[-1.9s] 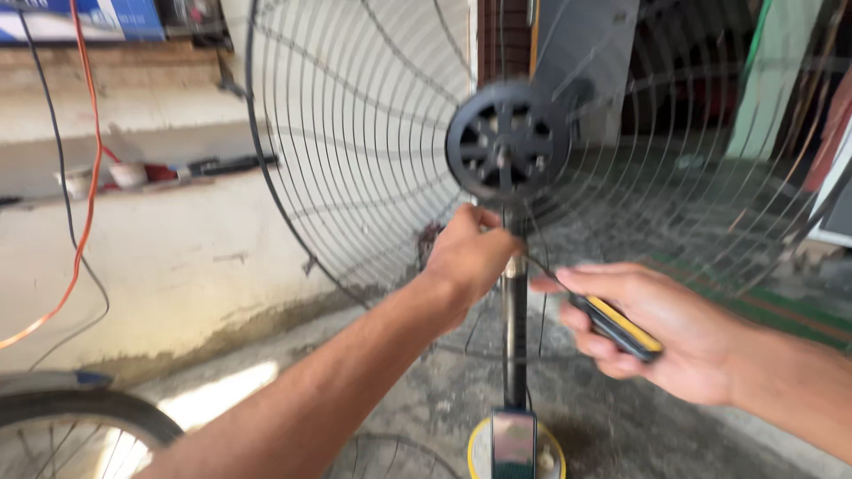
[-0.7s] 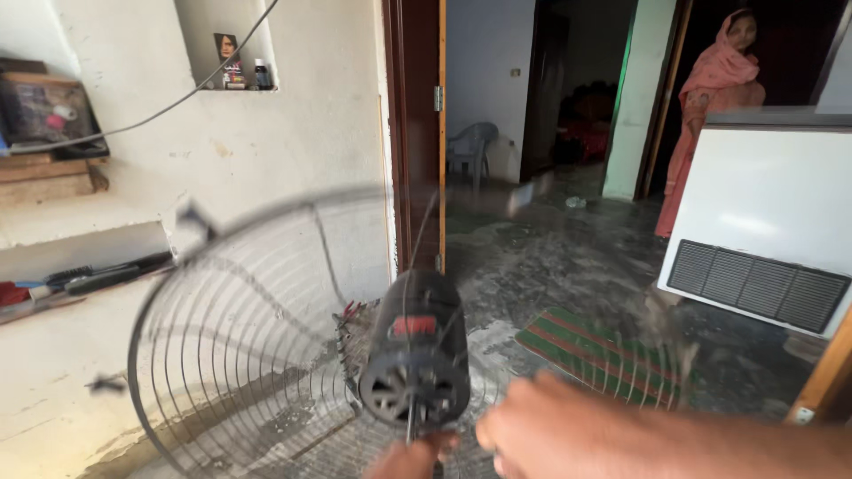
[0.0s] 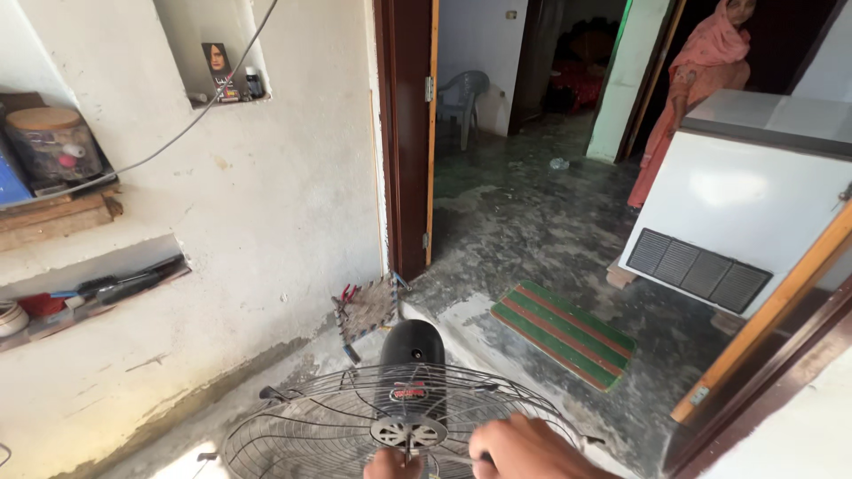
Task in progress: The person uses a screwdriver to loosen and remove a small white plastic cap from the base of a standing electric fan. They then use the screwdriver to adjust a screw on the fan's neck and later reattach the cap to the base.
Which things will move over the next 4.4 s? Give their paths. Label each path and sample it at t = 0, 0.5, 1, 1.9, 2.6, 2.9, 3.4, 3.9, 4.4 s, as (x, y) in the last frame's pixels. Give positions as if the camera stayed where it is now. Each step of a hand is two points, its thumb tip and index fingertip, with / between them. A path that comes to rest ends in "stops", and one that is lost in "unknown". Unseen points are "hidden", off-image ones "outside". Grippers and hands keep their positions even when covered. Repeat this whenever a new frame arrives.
black and yellow screwdriver: hidden (464, 456) (460, 465) (459, 456) (453, 462) (474, 473) (528, 440) (531, 352) (464, 383)
left hand: (417, 449)/(407, 448) (412, 448)/(417, 458) (427, 451)/(422, 453) (433, 460)/(443, 463) (426, 467)/(432, 472) (439, 459)/(430, 447) (427, 434)/(435, 432) (417, 387)/(419, 386) (416, 424)/(409, 418)
right hand: (490, 464)/(499, 471) (470, 465)/(468, 465) (466, 472)/(474, 474) (480, 463)/(478, 475) (479, 464)/outside (498, 473)/outside (544, 445)/(534, 436) (536, 356)/(531, 362) (479, 380)/(476, 386)

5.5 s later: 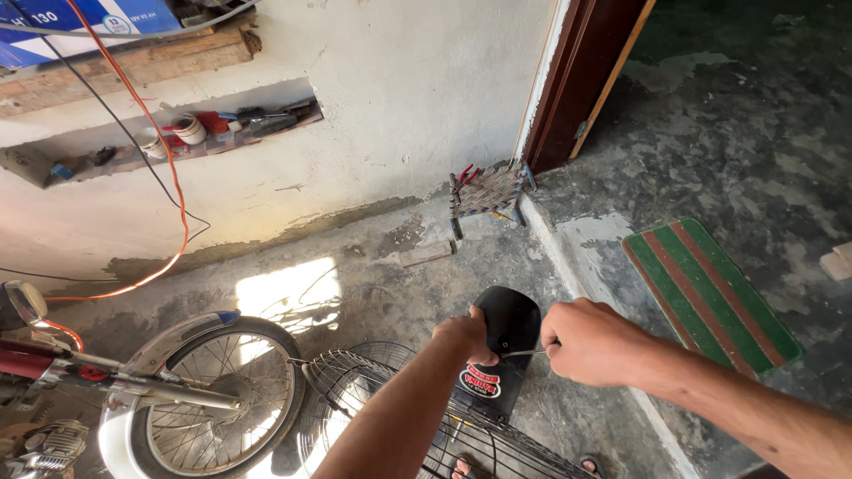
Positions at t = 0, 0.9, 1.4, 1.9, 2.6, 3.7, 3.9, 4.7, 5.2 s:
black and yellow screwdriver: (538, 351) (521, 356) hidden hidden (523, 341) (533, 326) (521, 338) (533, 332) (527, 336)
left hand: (496, 364)/(471, 303) (497, 365)/(476, 303) (504, 362)/(475, 302) (527, 369)/(521, 345) (517, 365)/(509, 346) (526, 356)/(515, 338) (521, 357)/(513, 339) stops
right hand: (567, 355)/(574, 363) (558, 356)/(554, 347) (545, 362)/(547, 364) (544, 364)/(542, 363) (547, 342)/(529, 338) (532, 339)/(546, 341) (556, 342)/(530, 343) (524, 342)/(521, 315) (554, 339)/(525, 336)

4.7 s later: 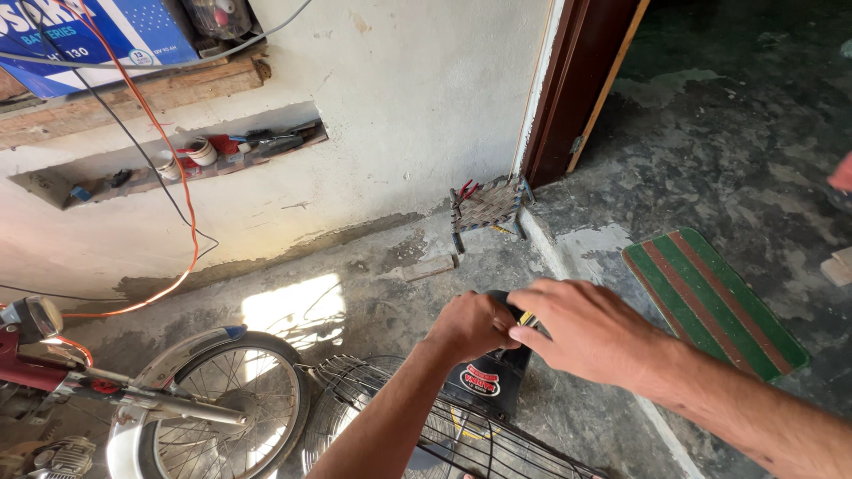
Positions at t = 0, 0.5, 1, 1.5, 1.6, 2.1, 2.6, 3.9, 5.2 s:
black and yellow screwdriver: (528, 319) (523, 323) (523, 325) (522, 315) (520, 319) (518, 309) (508, 317) (542, 297) (600, 355)
left hand: (515, 347)/(513, 335) (518, 350)/(513, 336) (519, 347)/(516, 333) (518, 350)/(507, 336) (519, 353)/(502, 331) (511, 340)/(510, 330) (505, 348)/(496, 336) (504, 323)/(501, 317) (526, 325)/(532, 325)
right hand: (521, 328)/(517, 305) (548, 325)/(521, 325) (548, 321)/(524, 332) (542, 311)/(518, 320) (542, 316)/(515, 321) (540, 307)/(514, 307) (532, 308)/(507, 312) (555, 296)/(548, 280) (610, 377)/(608, 385)

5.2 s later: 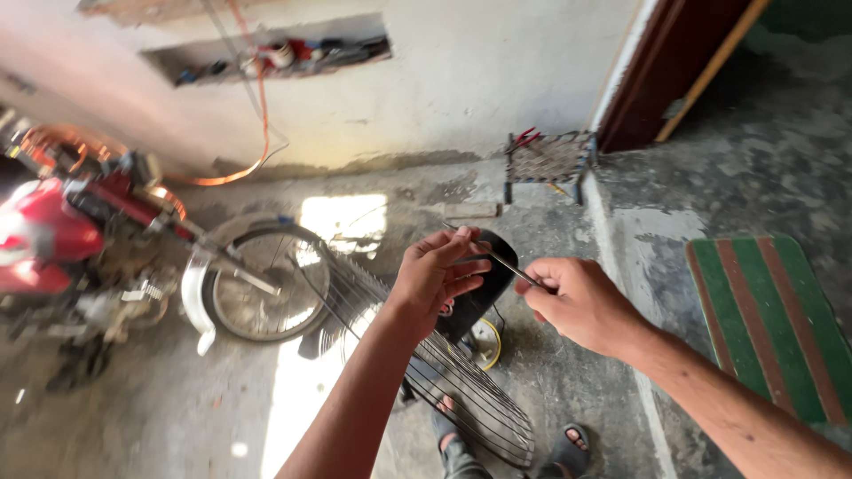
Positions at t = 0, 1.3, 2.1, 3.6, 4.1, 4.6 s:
black and yellow screwdriver: (524, 277) (450, 297) (447, 296) (443, 253) (451, 227) (443, 201)
small screw: hidden hidden hidden hidden (442, 250) (441, 223)
left hand: (465, 231)/(478, 238) (448, 328)/(448, 315) (451, 328)/(442, 318) (439, 287)/(434, 283) (441, 251)/(437, 254) (442, 221)/(437, 227)
right hand: (524, 296)/(523, 304) (452, 322)/(447, 302) (438, 315)/(444, 305) (441, 276)/(448, 278) (437, 246)/(449, 250) (437, 218)/(446, 221)

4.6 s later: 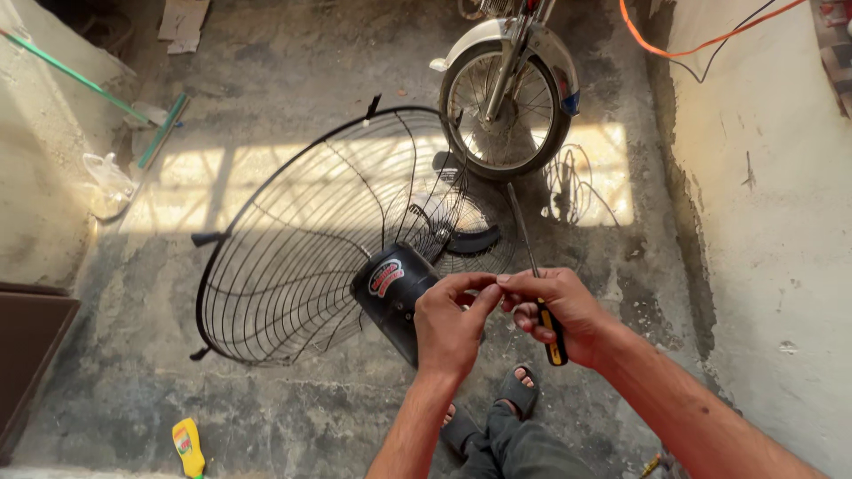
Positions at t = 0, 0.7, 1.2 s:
black and yellow screwdriver: (539, 286) (600, 297) (564, 307)
small screw: (499, 283) (566, 305) (541, 319)
left hand: (494, 285)/(492, 278) (567, 306)/(562, 293) (542, 322)/(537, 313)
right hand: (509, 278)/(509, 291) (573, 299)/(574, 306) (547, 316)/(549, 319)

